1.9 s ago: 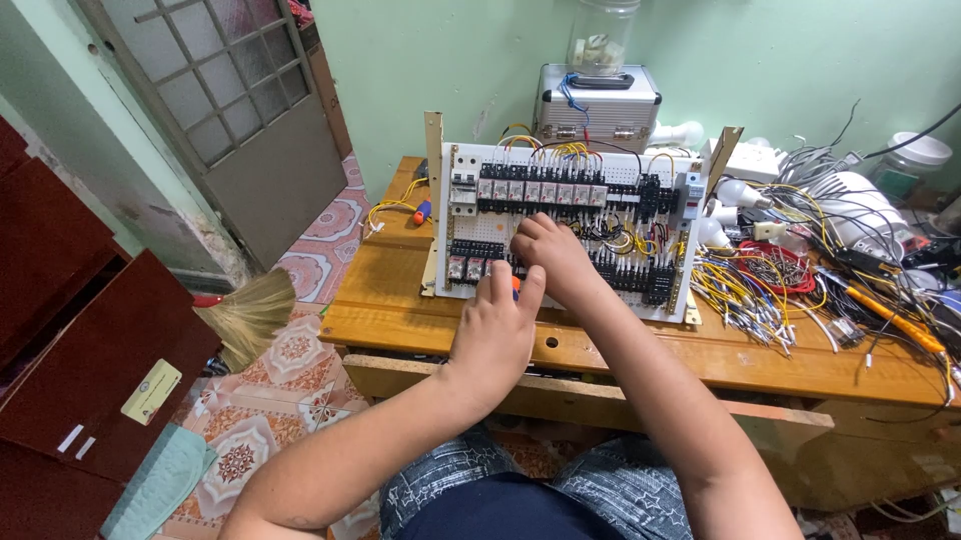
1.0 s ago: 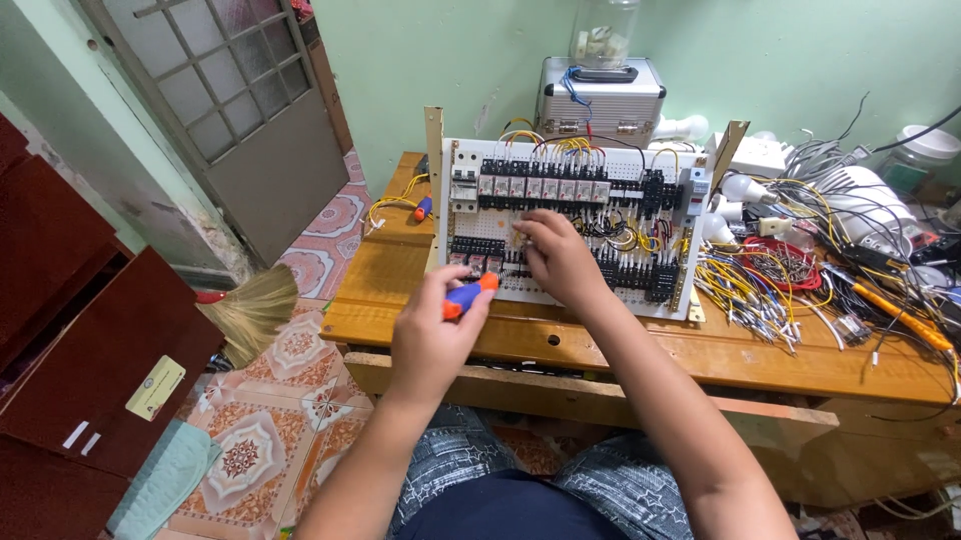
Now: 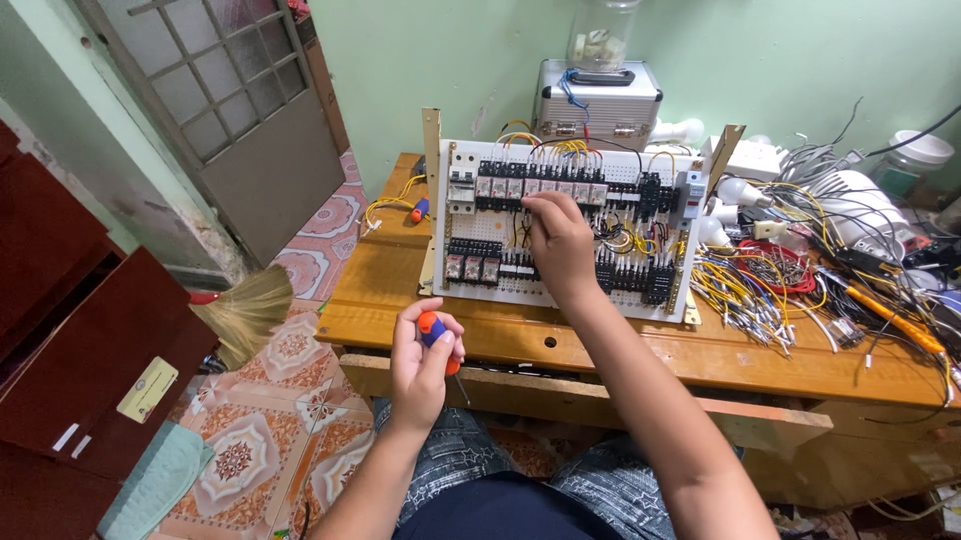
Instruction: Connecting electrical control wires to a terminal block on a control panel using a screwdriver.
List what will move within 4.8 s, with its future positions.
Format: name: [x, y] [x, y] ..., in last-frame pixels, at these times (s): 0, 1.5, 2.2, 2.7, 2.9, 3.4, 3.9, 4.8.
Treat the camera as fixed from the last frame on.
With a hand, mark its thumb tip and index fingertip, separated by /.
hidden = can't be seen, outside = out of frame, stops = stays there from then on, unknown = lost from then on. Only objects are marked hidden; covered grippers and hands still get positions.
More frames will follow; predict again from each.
blue and orange screwdriver: [443, 348] [480, 375] [506, 403] [478, 383] [486, 390] [473, 383] [465, 404] [483, 390]
short black wire: [518, 224] [523, 351] [548, 382] [544, 359] [553, 363] [545, 374] [532, 378] [542, 400]
left hand: [448, 332]/[441, 305] [509, 362]/[509, 346] [526, 404]/[527, 399] [500, 373]/[497, 365] [506, 392]/[511, 382] [499, 371]/[497, 364] [501, 394]/[503, 393] [524, 388]/[521, 383]
right hand: [537, 207]/[522, 198] [545, 363]/[525, 361] [566, 357]/[556, 358] [597, 358]/[585, 349] [602, 355]/[588, 348] [601, 385]/[592, 386] [573, 386]/[562, 379] [548, 418]/[532, 414]

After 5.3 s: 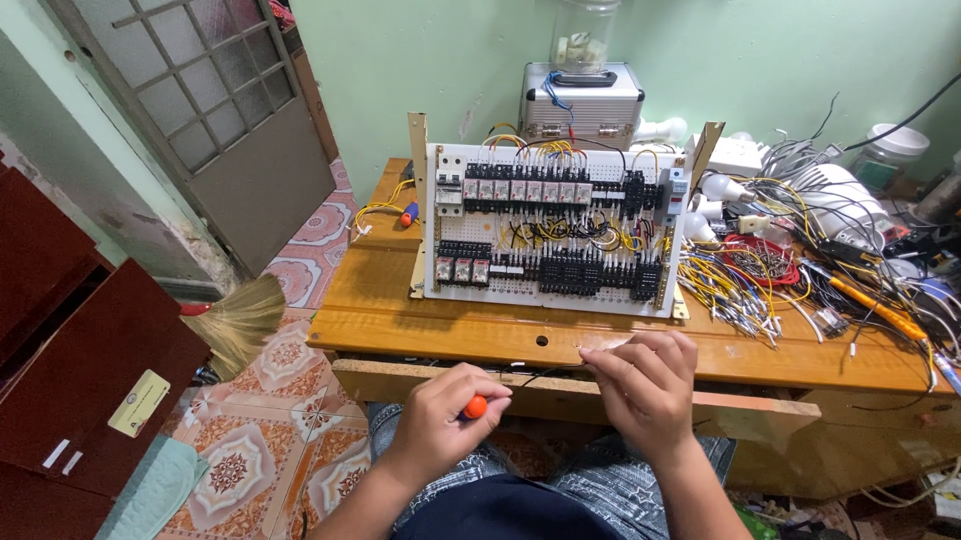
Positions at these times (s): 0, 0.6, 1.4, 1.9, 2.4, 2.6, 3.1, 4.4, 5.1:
blue and orange screwdriver: [473, 408] [480, 408] [441, 387] [429, 369] [462, 351] [451, 309] [467, 227] hidden hidden
short black wire: [541, 375] [555, 384] [733, 245] hidden hidden hidden hidden hidden hidden
left hand: [506, 405]/[506, 398] [499, 401]/[505, 393] [474, 375]/[474, 358] [449, 367]/[455, 341] [452, 356]/[451, 329] [463, 315]/[437, 291] [477, 230]/[463, 214] [506, 201]/[496, 190] [511, 209]/[509, 167]
right hand: [590, 359]/[585, 353] [616, 375]/[600, 373] [745, 249]/[745, 245] [743, 276]/[741, 275] [686, 252]/[687, 244] [567, 267]/[565, 244] [493, 241]/[504, 230] [504, 235]/[509, 234] [507, 228]/[509, 225]

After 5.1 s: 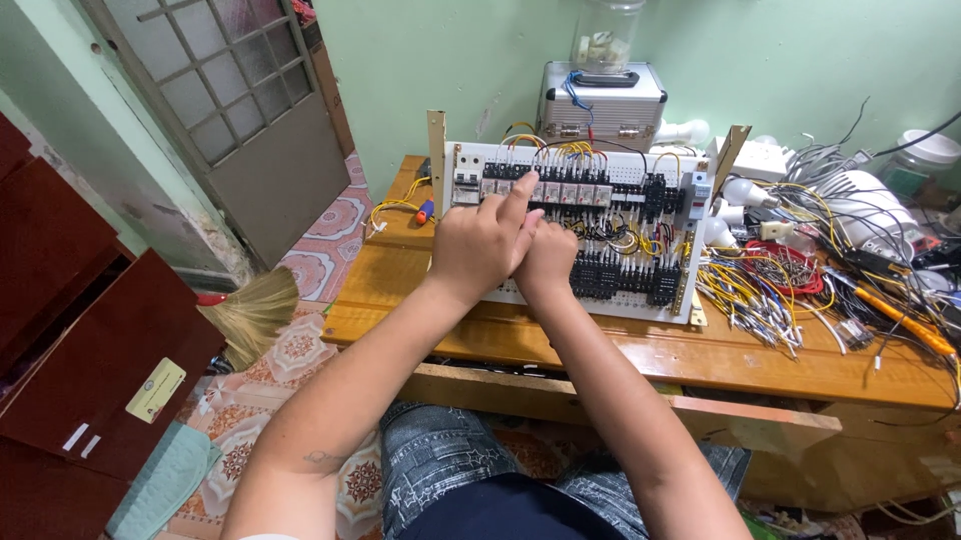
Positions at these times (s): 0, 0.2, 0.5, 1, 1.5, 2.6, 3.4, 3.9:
blue and orange screwdriver: hidden hidden hidden [479, 231] [492, 271] hidden [513, 277] hidden
left hand: [533, 214]/[532, 171] [529, 216]/[529, 162] [530, 217]/[531, 150] [490, 232]/[485, 184] [495, 279]/[492, 252] [516, 291]/[524, 274] [521, 300]/[523, 284] [524, 293]/[512, 257]
right hand: [525, 231]/[527, 229] [525, 232]/[526, 230] [526, 233]/[529, 238] [507, 231]/[518, 231] [558, 211]/[559, 213] [530, 253]/[526, 242] [523, 266]/[522, 249] [522, 268]/[522, 250]

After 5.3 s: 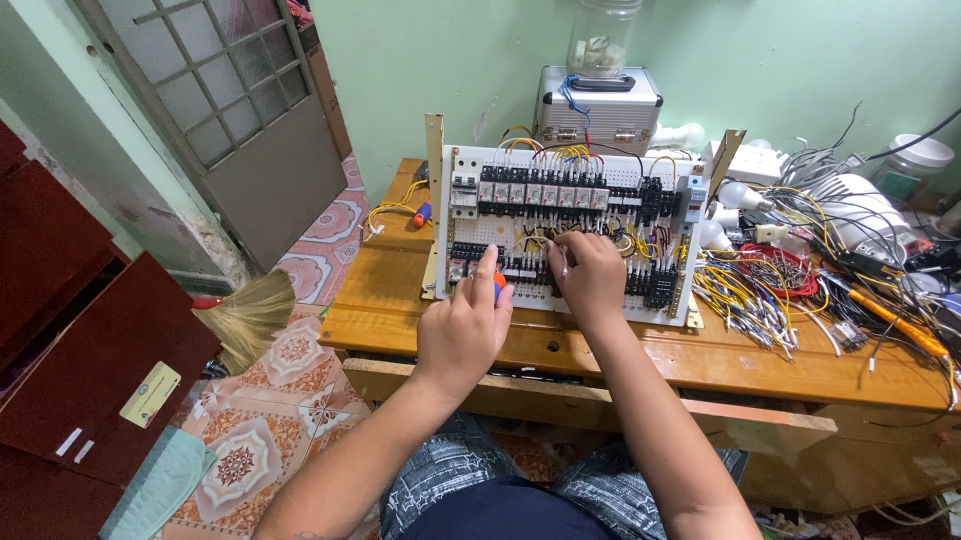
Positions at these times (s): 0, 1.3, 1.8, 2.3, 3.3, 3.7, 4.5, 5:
blue and orange screwdriver: [499, 285] [496, 284] [487, 315] [487, 377] [481, 427] [478, 409] [494, 452] [482, 442]
short white wire: [553, 246] [552, 221] [591, 275] [547, 353] [518, 408] [523, 394] [524, 402] [528, 427]
left hand: [508, 293]/[493, 246] [509, 290]/[484, 236] [509, 321]/[532, 297] [520, 362]/[522, 348] [509, 401]/[521, 405] [507, 389]/[520, 392] [497, 392]/[522, 395] [521, 388]/[528, 411]
right hand: [552, 244]/[556, 241] [545, 216]/[546, 208] [595, 279]/[598, 268] [558, 383]/[559, 364] [555, 451]/[548, 444] [566, 416]/[560, 406] [572, 420]/[574, 416] [567, 450]/[556, 453]

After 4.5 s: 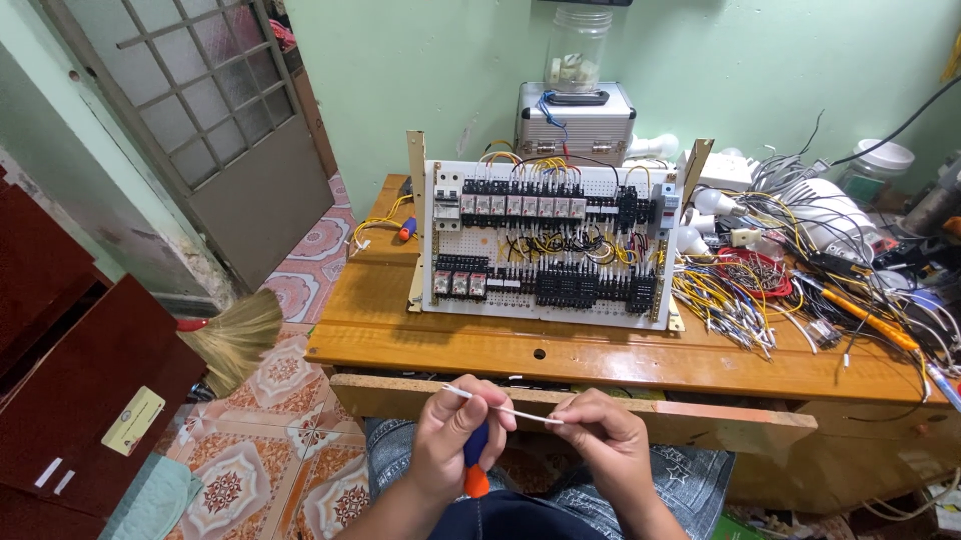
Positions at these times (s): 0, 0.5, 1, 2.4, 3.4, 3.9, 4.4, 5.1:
blue and orange screwdriver: [476, 462] [465, 453] [461, 434] [469, 444] [471, 460] [469, 452] [469, 445] [468, 453]
short white wire: [506, 411] [510, 436] [512, 390] [511, 402] [514, 426] [504, 426] [501, 420] [514, 418]
left hand: [478, 402]/[503, 404] [503, 397]/[510, 420] [475, 373]/[502, 376] [496, 394]/[516, 398] [524, 415]/[524, 430] [505, 393]/[512, 410] [491, 386]/[509, 398] [482, 396]/[505, 410]
right hand: [554, 427]/[556, 423] [549, 457]/[538, 461] [560, 417]/[562, 409] [546, 425]/[538, 413] [545, 447]/[515, 447] [543, 446]/[522, 443] [549, 433]/[534, 430] [567, 411]/[554, 410]

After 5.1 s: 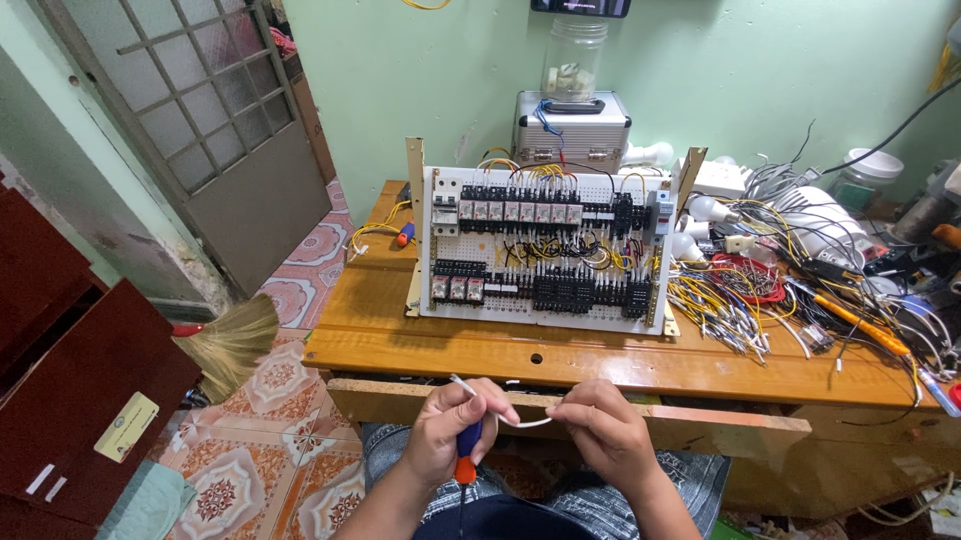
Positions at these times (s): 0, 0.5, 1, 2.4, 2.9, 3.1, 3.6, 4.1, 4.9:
blue and orange screwdriver: [467, 456] [439, 430] [442, 425] [486, 451] [443, 282] [446, 245] [474, 236] hidden hidden
short white wire: [512, 422] [727, 296] hidden hidden hidden hidden hidden hidden hidden
left hand: [481, 399]/[504, 413] [443, 365]/[458, 346] [443, 364]/[456, 349] [504, 433]/[517, 405] [452, 286]/[413, 245] [456, 248]/[429, 226] [481, 241]/[471, 227] [493, 251]/[497, 239] [510, 237]/[492, 221]
right hand: [565, 414]/[553, 413] [729, 311]/[729, 299] [763, 309]/[756, 295] [518, 250]/[520, 247] [500, 242]/[510, 245] [505, 245]/[506, 244] [498, 252]/[505, 255] [503, 252]/[511, 259] [502, 253]/[505, 253]

